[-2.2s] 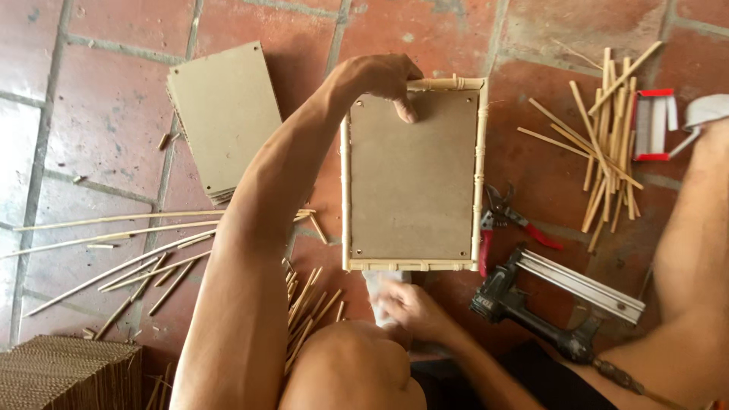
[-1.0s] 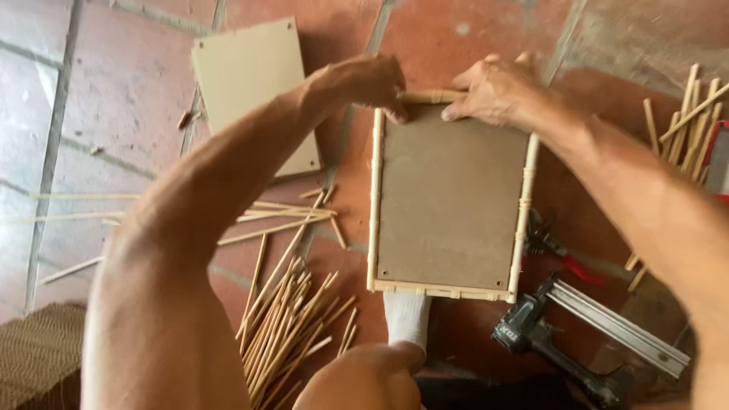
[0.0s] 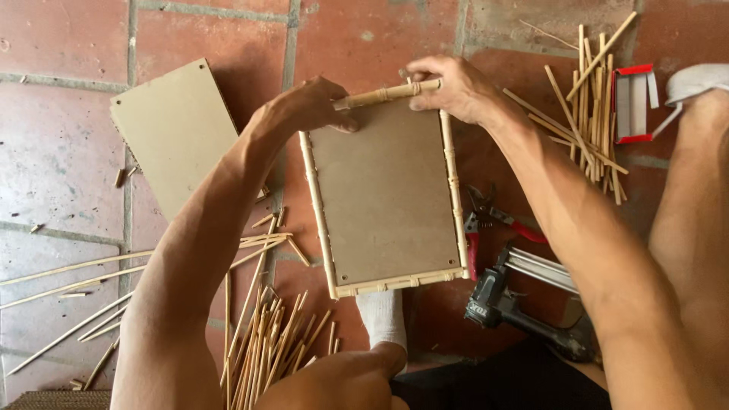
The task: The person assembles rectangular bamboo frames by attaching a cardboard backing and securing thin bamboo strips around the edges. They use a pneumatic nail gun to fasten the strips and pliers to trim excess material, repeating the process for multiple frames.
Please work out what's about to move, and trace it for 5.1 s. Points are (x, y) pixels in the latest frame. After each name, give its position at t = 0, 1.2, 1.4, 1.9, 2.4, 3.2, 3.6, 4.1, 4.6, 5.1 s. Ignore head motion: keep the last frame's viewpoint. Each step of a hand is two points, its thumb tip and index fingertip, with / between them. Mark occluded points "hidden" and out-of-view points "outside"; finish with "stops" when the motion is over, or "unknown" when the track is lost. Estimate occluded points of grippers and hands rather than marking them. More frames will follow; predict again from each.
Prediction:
bamboo frame with cardboard backing: (385, 191) (376, 187) (388, 179) (402, 174) (392, 179) (392, 175) (397, 175) (397, 175) (401, 175) (404, 173)
pneumatic nail gun: (530, 305) (530, 305) (530, 305) (530, 305) (530, 305) (534, 200) (482, 142) (477, 147) (460, 142) (425, 144)
short bamboo strip: hidden (503, 67) (451, 29) (388, 86) (379, 94) (379, 88) (381, 87) (382, 88) (384, 87) (388, 86)
left hand: (353, 132)/(347, 112) (404, 150)/(384, 125) (408, 142)/(388, 119) (407, 132)/(384, 108) (410, 138)/(382, 91) (407, 136)/(379, 91) (408, 136)/(381, 91) (406, 135)/(381, 92) (382, 135)/(367, 91) (360, 137)/(327, 101)
right hand: (411, 108)/(410, 77) (524, 42)/(523, 35) (528, 12)/(530, 10) (429, 82)/(433, 84) (477, 113)/(479, 102) (529, 217)/(539, 189) (497, 155)/(486, 135) (481, 154)/(483, 147) (480, 140)/(472, 144) (438, 146)/(439, 151)

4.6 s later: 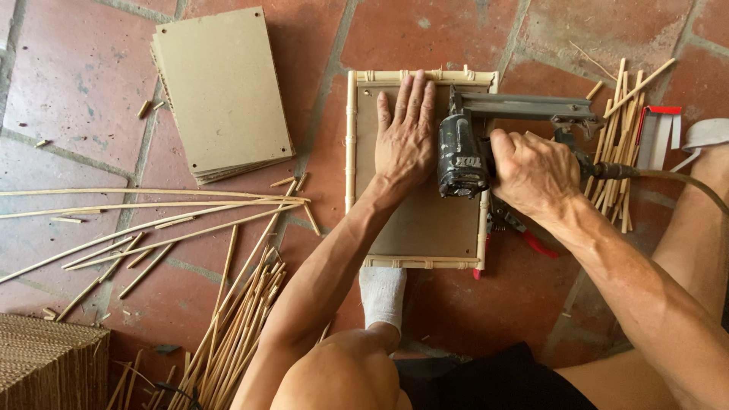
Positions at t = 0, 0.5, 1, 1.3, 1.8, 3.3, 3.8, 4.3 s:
pneumatic nail gun: (501, 143) (469, 138) (448, 133) (447, 133) (427, 136) (499, 328) (501, 314) (501, 314)
short bamboo strip: (423, 83) (424, 82) (424, 80) (424, 80) (425, 80) (493, 137) (490, 134) (492, 152)
pair of long bamboo strips: (171, 221) (171, 221) (171, 221) (171, 221) (171, 221) (171, 221) (171, 221) (148, 205)
left hand: (425, 123)/(420, 77) (404, 121)/(380, 79) (378, 118)/(380, 101) (369, 111)/(369, 90) (356, 70)/(359, 64) (363, 131)/(374, 117) (331, 116)/(325, 116) (252, 215)/(253, 203)
right hand: (517, 147)/(509, 149) (477, 144)/(478, 148) (462, 140)/(458, 143) (459, 144)/(455, 145) (434, 145)/(430, 137) (468, 353)/(475, 316) (484, 256)/(516, 225) (475, 257)/(524, 225)

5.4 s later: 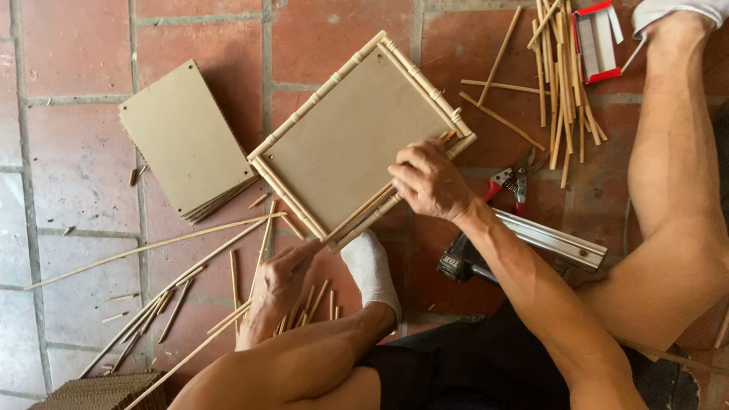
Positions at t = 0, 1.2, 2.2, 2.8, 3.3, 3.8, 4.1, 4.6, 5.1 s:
bamboo frame with cardboard backing: (361, 141) (361, 141) (361, 141) (361, 141) (361, 141) (361, 141) (361, 141) (355, 132) (340, 152)
red-handled cutting pliers: (510, 182) (510, 182) (498, 158) (473, 201) (398, 240) (408, 244) (412, 278) (407, 273) (407, 273)
pair of long bamboo strips: (325, 241) (318, 223) (319, 230) (328, 193) (342, 216) (258, 248) (170, 262) (184, 236) (184, 236)
cut bamboo strip: hidden hidden hidden hidden hidden (425, 182) (425, 182) (412, 192) (522, 98)
left hand: (311, 254)/(317, 239) (326, 224)/(319, 220) (314, 236)/(308, 238) (331, 195)/(324, 195) (370, 211)/(364, 212) (366, 219)/(359, 216) (267, 230)/(264, 226) (303, 181)/(284, 161) (285, 188)/(264, 166)
right hand: (392, 182)/(391, 171) (400, 164)/(401, 158) (511, 172)/(522, 160) (454, 223)/(449, 201) (390, 265)/(388, 244) (392, 264)/(401, 256) (405, 299)/(421, 254) (455, 183)/(448, 170) (581, 122)/(575, 118)

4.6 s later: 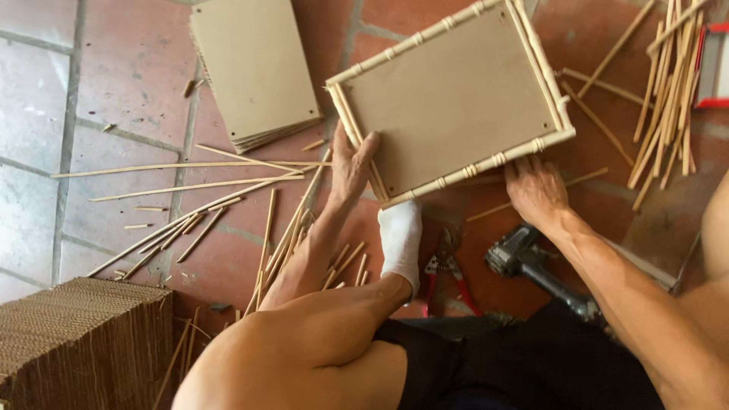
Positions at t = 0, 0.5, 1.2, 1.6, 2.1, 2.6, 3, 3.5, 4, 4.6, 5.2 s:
bamboo frame with cardboard backing: (449, 100) (426, 115) (437, 117) (439, 121) (441, 114) (438, 110) (433, 110) (436, 113) (445, 115) (445, 117) (441, 112)
cut bamboo strip: (484, 180) (642, 109) (574, 14) (554, 20) (464, 28) (393, 41) (403, 23) (433, 42) (443, 47) (444, 49) (439, 42)
left hand: (371, 140)/(354, 114) (352, 142)/(333, 113) (340, 66)/(352, 84) (340, 69)/(350, 80) (452, 129)/(429, 84) (430, 96)/(422, 66) (439, 95)/(403, 55) (421, 102)/(397, 67) (415, 101)/(391, 70) (412, 73)/(409, 66) (413, 67)/(415, 62)
right hand: (518, 183)/(514, 168) (682, 152)/(678, 145) (562, 112)/(552, 118) (549, 108)/(545, 113) (538, 67)/(537, 59) (463, 48)/(462, 44) (450, 42)/(449, 41) (445, 73)/(439, 54) (450, 58)/(445, 64) (436, 74)/(430, 62) (437, 76)/(431, 60)

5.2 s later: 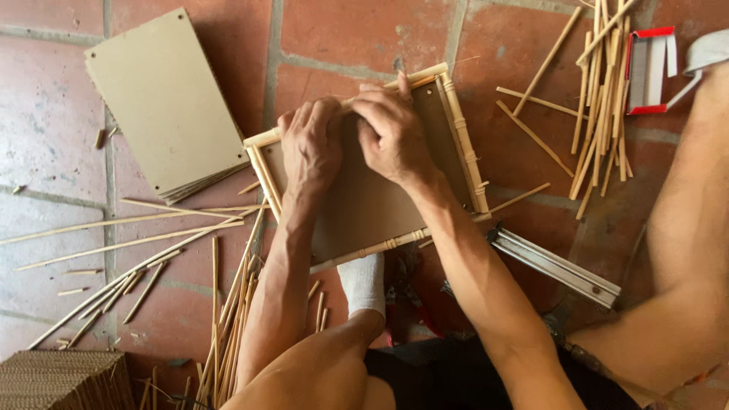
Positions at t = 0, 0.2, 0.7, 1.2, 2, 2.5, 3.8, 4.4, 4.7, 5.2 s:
pneumatic nail gun: (535, 278) (535, 278) (535, 278) (520, 279) (508, 131) (505, 130) (471, 136) (439, 142) (435, 141) (414, 145)
cut bamboo strip: (347, 109) (359, 102) (343, 112) (342, 112) (344, 110) (344, 110) (367, 98) (352, 100) stops
left hand: (337, 112)/(339, 106) (340, 112)/(351, 100) (399, 92)/(415, 74) (402, 95)/(416, 82) (406, 87)/(422, 72) (402, 87)/(421, 72) (354, 107)/(369, 93) (308, 118)/(322, 105) (274, 131)/(288, 113) (275, 134)/(281, 119)
right hand: (366, 118)/(355, 104) (417, 70)/(412, 61) (430, 71)/(428, 61) (489, 317)/(505, 273) (497, 147)/(499, 124) (514, 134)/(500, 121) (470, 147)/(458, 139) (431, 153)/(426, 154) (416, 167)/(402, 145) (392, 163)/(389, 159)

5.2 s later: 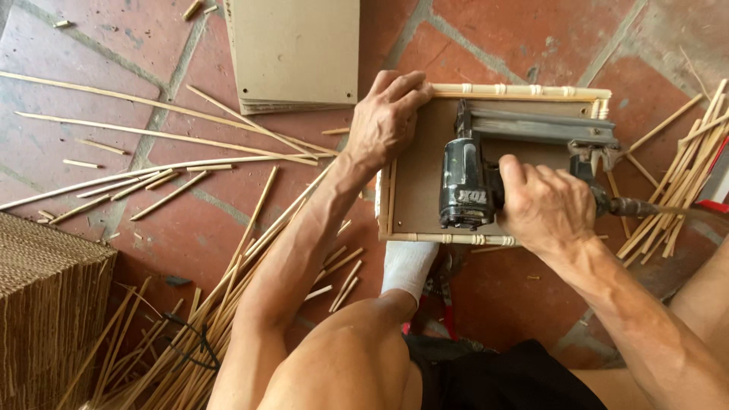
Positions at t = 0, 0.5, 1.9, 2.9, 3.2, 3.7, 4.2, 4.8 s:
bamboo frame with cardboard backing: (490, 164) (489, 162) (484, 185) (486, 181) (485, 171) (490, 176) (466, 180) (466, 179)
pneumatic nail gun: (513, 164) (498, 166) (544, 354) (529, 327) stops
cut bamboo strip: (497, 97) (495, 94) (505, 122) (485, 247) stops
cut bamboo strip: (528, 251) (528, 251) (528, 251) (551, 241) (612, 166) (503, 109) (505, 117) (506, 118)
left hand: (412, 101)/(428, 89) (403, 83)/(396, 74) (441, 101)/(429, 68) (428, 287)/(435, 265) (385, 138)/(369, 114) (411, 105)/(402, 74) (406, 96)/(405, 91) (420, 98)/(427, 85)
right hand: (517, 176)/(517, 171) (487, 183)/(495, 166) (533, 358)/(536, 329) (542, 244)/(545, 243) (603, 187)/(612, 177) (503, 106)/(499, 109) (499, 114)/(506, 114) (501, 115)/(506, 118)

